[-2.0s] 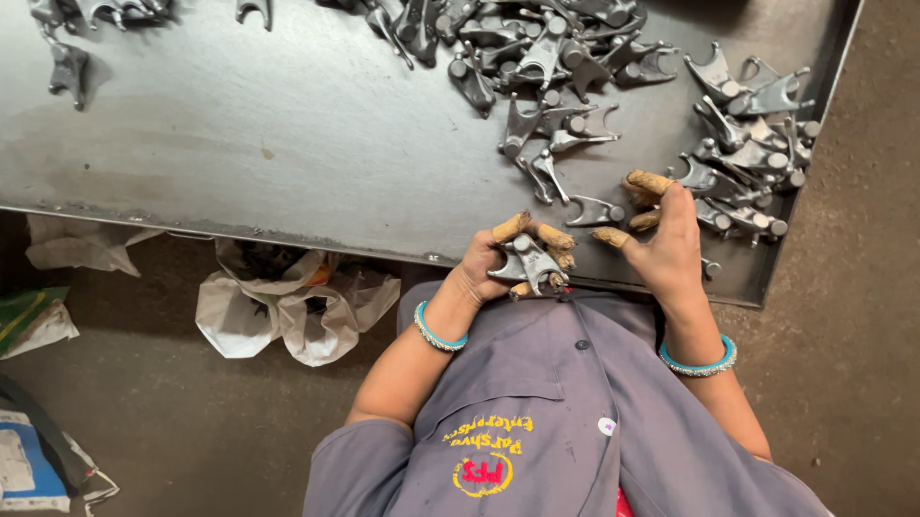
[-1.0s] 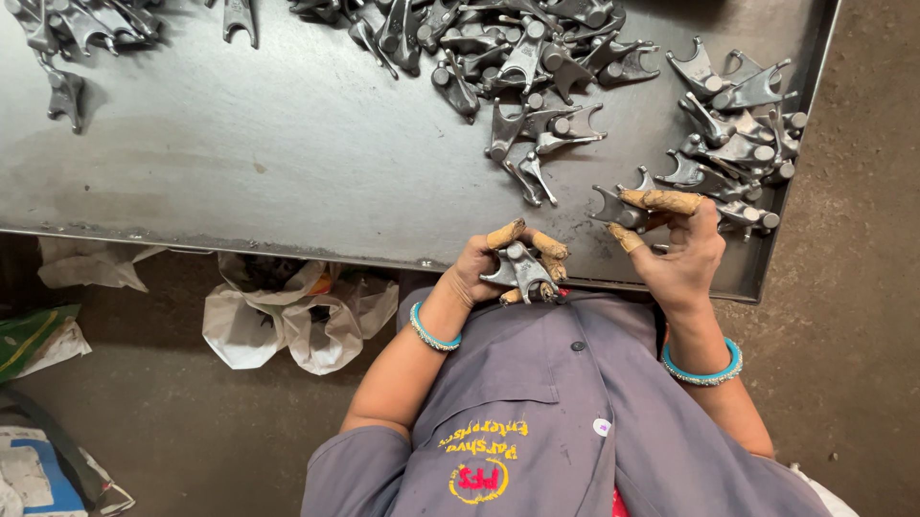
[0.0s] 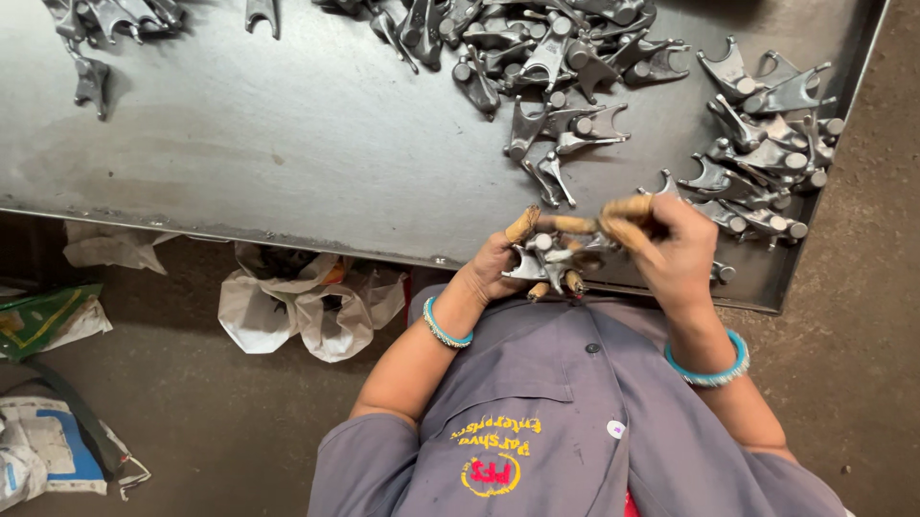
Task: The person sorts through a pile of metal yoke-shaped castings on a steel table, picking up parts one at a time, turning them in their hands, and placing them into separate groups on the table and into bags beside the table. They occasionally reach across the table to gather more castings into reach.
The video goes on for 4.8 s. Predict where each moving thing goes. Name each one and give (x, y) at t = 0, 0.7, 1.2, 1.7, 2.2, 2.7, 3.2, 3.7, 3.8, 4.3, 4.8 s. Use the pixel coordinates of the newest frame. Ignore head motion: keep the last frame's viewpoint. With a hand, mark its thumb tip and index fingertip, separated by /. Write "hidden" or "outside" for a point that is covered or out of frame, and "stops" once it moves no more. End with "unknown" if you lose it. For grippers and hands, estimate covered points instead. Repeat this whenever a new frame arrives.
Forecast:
first bunch of metal yoke castings: (539, 264) (533, 262) (543, 262) (545, 261) (545, 260) (531, 258) (505, 251) (513, 251) (515, 249) (530, 241) (535, 244)
metal yoke casting: (585, 141) (612, 196) (648, 201) (648, 210) (592, 249) hidden hidden hidden hidden hidden hidden
metal yoke casting: (555, 174) (555, 174) (555, 174) (555, 174) (555, 174) (555, 174) (573, 176) (611, 171) (613, 167) (614, 203) hidden
metal yoke casting: (599, 124) (599, 124) (599, 124) (599, 124) (599, 124) (599, 124) (599, 124) (599, 124) (599, 124) (599, 124) (603, 144)
left hand: (529, 207)/(588, 226) (525, 217)/(569, 247) (533, 219)/(581, 243) (535, 219)/(584, 241) (534, 214)/(585, 212) (510, 231)/(553, 253) (472, 217)/(515, 233) (489, 218)/(533, 234) (491, 217)/(539, 231) (507, 218)/(568, 201) (503, 216)/(567, 217)
right hand: (609, 217)/(612, 206) (607, 211)/(609, 181) (682, 198)/(673, 174) (640, 235)/(686, 167) (583, 270)/(609, 222) (669, 218)/(672, 213) (589, 188)/(598, 176) (588, 190)/(617, 163) (587, 181)/(616, 160) (626, 189)/(620, 173) (580, 165)/(597, 135)

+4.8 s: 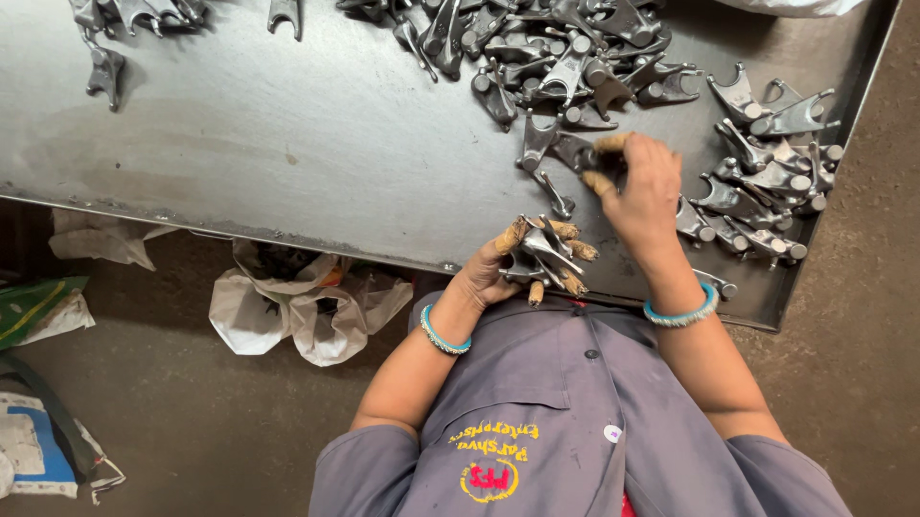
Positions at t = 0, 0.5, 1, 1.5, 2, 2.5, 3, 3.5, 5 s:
first bunch of metal yoke castings: (540, 254) (541, 261) (540, 254) (526, 251) (531, 252) (534, 251) (526, 248) (513, 241) hidden
metal yoke casting: (608, 161) (624, 206) (604, 236) hidden hidden hidden hidden hidden hidden
metal yoke casting: (553, 194) (553, 194) (553, 194) (553, 188) (600, 202) (612, 200) (534, 234) hidden hidden
left hand: (511, 226)/(573, 230) (511, 228)/(568, 239) (514, 228)/(573, 222) (493, 232)/(557, 214) (497, 231)/(561, 218) (504, 233)/(568, 218) (504, 251)/(555, 209) (485, 244)/(526, 195) outside
right hand: (586, 179)/(605, 152) (599, 218)/(620, 198) (618, 225)/(613, 209) (581, 227)/(560, 209) (614, 222)/(623, 206) (649, 201)/(627, 200) (559, 266)/(564, 245) (559, 260)/(570, 224) outside

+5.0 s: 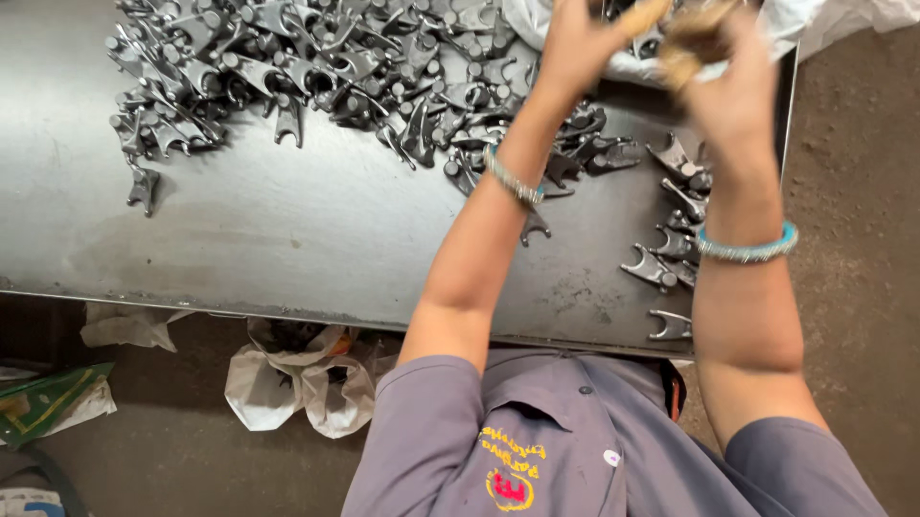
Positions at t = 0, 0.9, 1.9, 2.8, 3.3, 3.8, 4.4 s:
white woven sack of castings: (661, 32) (661, 32) (661, 32) outside outside (677, 108) (677, 108)
left hand: (643, 8)/outside (564, 196)/(560, 170) (554, 7)/outside outside outside outside (518, 240)/(523, 179)
right hand: (668, 55)/(690, 25) (559, 268)/(560, 232) (681, 121)/(731, 81) outside outside (701, 97)/(765, 53) (637, 280)/(647, 258)

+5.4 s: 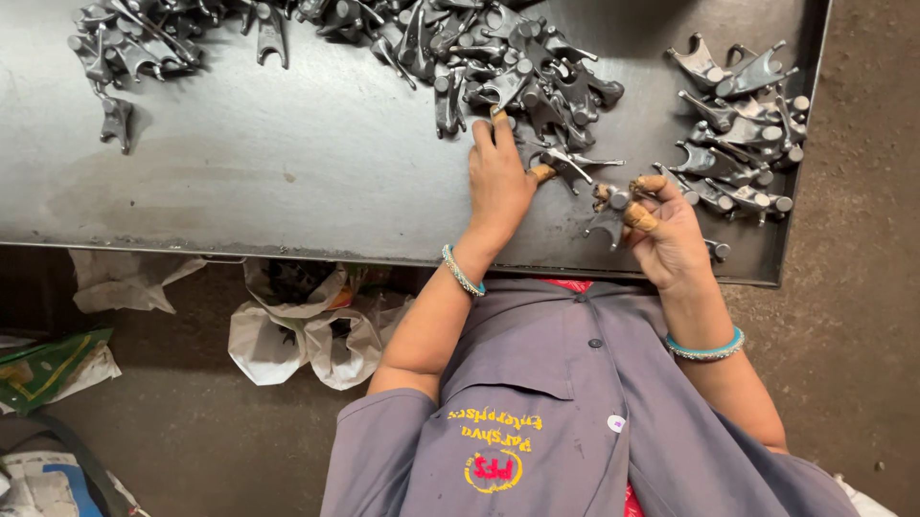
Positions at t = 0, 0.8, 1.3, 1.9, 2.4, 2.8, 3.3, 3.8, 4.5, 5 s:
metal yoke casting: (609, 214) (543, 212) (478, 176) (501, 187) (547, 232) hidden hidden hidden hidden hidden
metal yoke casting: (572, 162) (572, 162) (623, 187) (639, 183) (576, 208) hidden hidden hidden hidden hidden
metal yoke casting: hidden hidden (591, 120) (591, 120) (591, 120) (612, 152) (619, 154) (618, 168) hidden hidden
metal yoke casting: hidden hidden hidden (546, 157) (558, 160) (558, 160) (558, 160) (564, 160) (585, 145) (585, 145)
metal yoke casting: hidden hidden hidden hidden hidden (571, 135) (571, 135) (571, 135) (591, 154) (618, 160)
second bunch of metal yoke castings: hidden hidden hidden hidden hidden (521, 202) (525, 206) (536, 205) (524, 228) (546, 257)
left hand: (535, 171)/(503, 115) (530, 164)/(565, 185) (527, 166)/(508, 145) (544, 181)/(521, 166) (542, 173)/(574, 198) (538, 183)/(540, 168) (549, 189)/(536, 151) (554, 184)/(552, 152) (529, 198)/(545, 183) (562, 226)/(585, 216)
right hand: (637, 205)/(644, 180) (624, 164)/(626, 140) (643, 175)/(657, 157) (664, 174)/(671, 148) (604, 186)/(603, 173) (626, 168)/(633, 154) (614, 174)/(630, 141) (636, 176)/(632, 149) (597, 163)/(580, 148) (596, 174)/(611, 143)

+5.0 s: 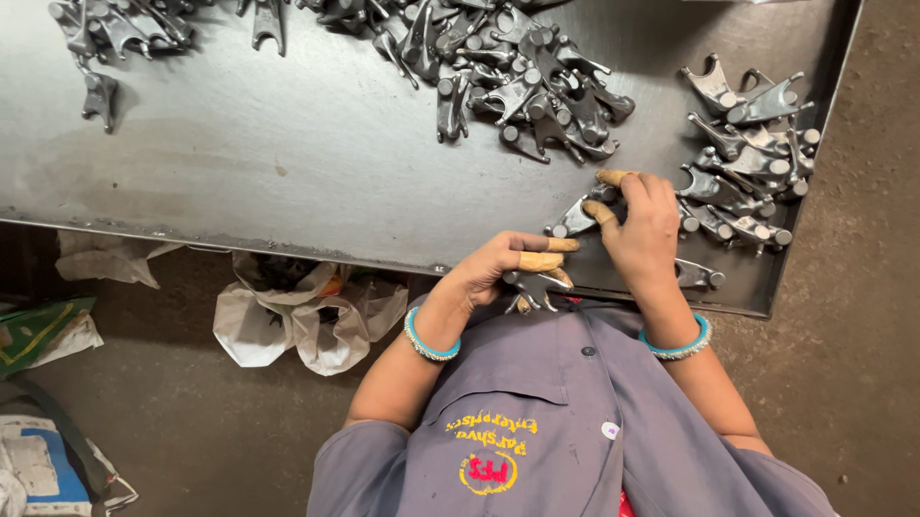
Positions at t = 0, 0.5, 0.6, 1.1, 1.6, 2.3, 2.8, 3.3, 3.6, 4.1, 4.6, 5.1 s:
metal yoke casting: (576, 220) (576, 220) (576, 220) (576, 220) (576, 220) (562, 208) (566, 182) (560, 186) (569, 205) (609, 220) (596, 231) hidden
metal yoke casting: (612, 198) (639, 211) (638, 212) (611, 218) (598, 230) (421, 218) (277, 316) hidden hidden hidden hidden hidden
second bunch of metal yoke castings: (533, 286) (537, 269) (539, 267) (542, 262) (554, 270) (416, 276) (304, 343) (302, 380) (288, 337) (506, 235) (575, 253) (556, 232)
left hand: (551, 258)/(575, 246) (551, 237)/(577, 227) (553, 233)/(582, 224) (542, 222)/(574, 214) (561, 234)/(578, 239) (404, 245)/(418, 243) (275, 326)/(283, 317) (268, 366)/(282, 354) (257, 318)/(279, 302) (499, 199)/(530, 189) (565, 198)/(598, 203) (539, 184)/(583, 191)
right hand: (589, 206)/(607, 178) (673, 211)/(679, 175) (669, 211)/(672, 180) (627, 216)/(635, 190) (624, 224)/(638, 192) (581, 224)/(573, 183) (605, 186)/(609, 167) (602, 191)/(611, 169) (584, 202)/(612, 177) (632, 208)/(643, 182) (609, 203)/(614, 186) (586, 132)/(615, 91)

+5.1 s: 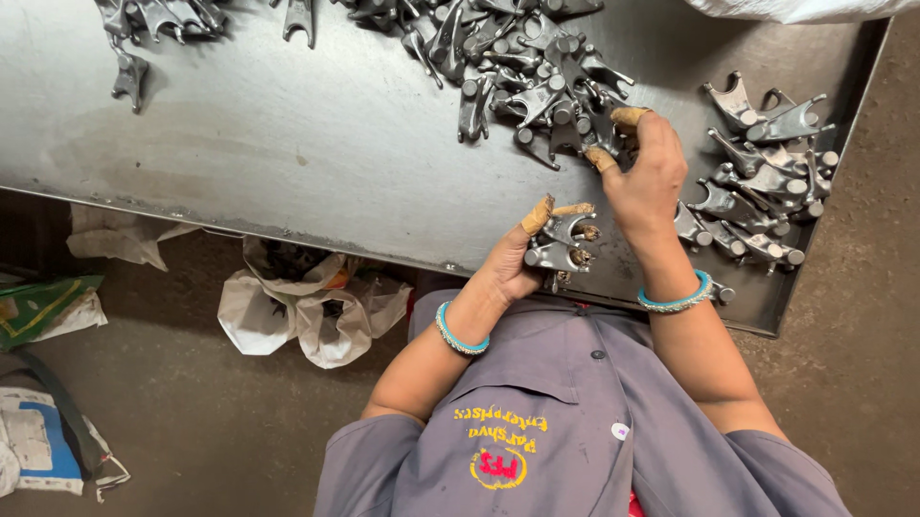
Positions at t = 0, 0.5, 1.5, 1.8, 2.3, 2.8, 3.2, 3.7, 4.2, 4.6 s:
second bunch of metal yoke castings: (558, 247) (555, 252) (537, 248) (526, 243) (557, 209) hidden hidden hidden hidden hidden
metal yoke casting: (621, 141) (642, 184) (547, 231) (535, 227) hidden hidden hidden hidden hidden hidden
metal yoke casting: hidden (590, 173) (590, 173) (594, 167) (638, 172) (672, 97) hidden hidden hidden hidden
metal yoke casting: (631, 116) (631, 116) (631, 116) (631, 116) (631, 116) (642, 125) (651, 132) (646, 191) (652, 202) (556, 232)
metal yoke casting: (471, 109) (471, 109) (471, 109) (471, 109) (471, 109) (471, 109) (484, 105) (536, 171) (570, 192) (559, 193)
left hand: (544, 201)/(586, 210) (541, 207)/(582, 216) (520, 202)/(572, 209) (504, 203)/(556, 206) (532, 150)/(589, 154) unknown
right hand: (591, 155)/(621, 120) (667, 201)/(659, 180) (590, 205)/(619, 185) (589, 196)/(610, 187) (682, 167)/(676, 173) (657, 100)/(675, 71) (631, 150)/(661, 113) (661, 220)/(683, 192) (691, 198)/(663, 189) (620, 178)/(641, 145)

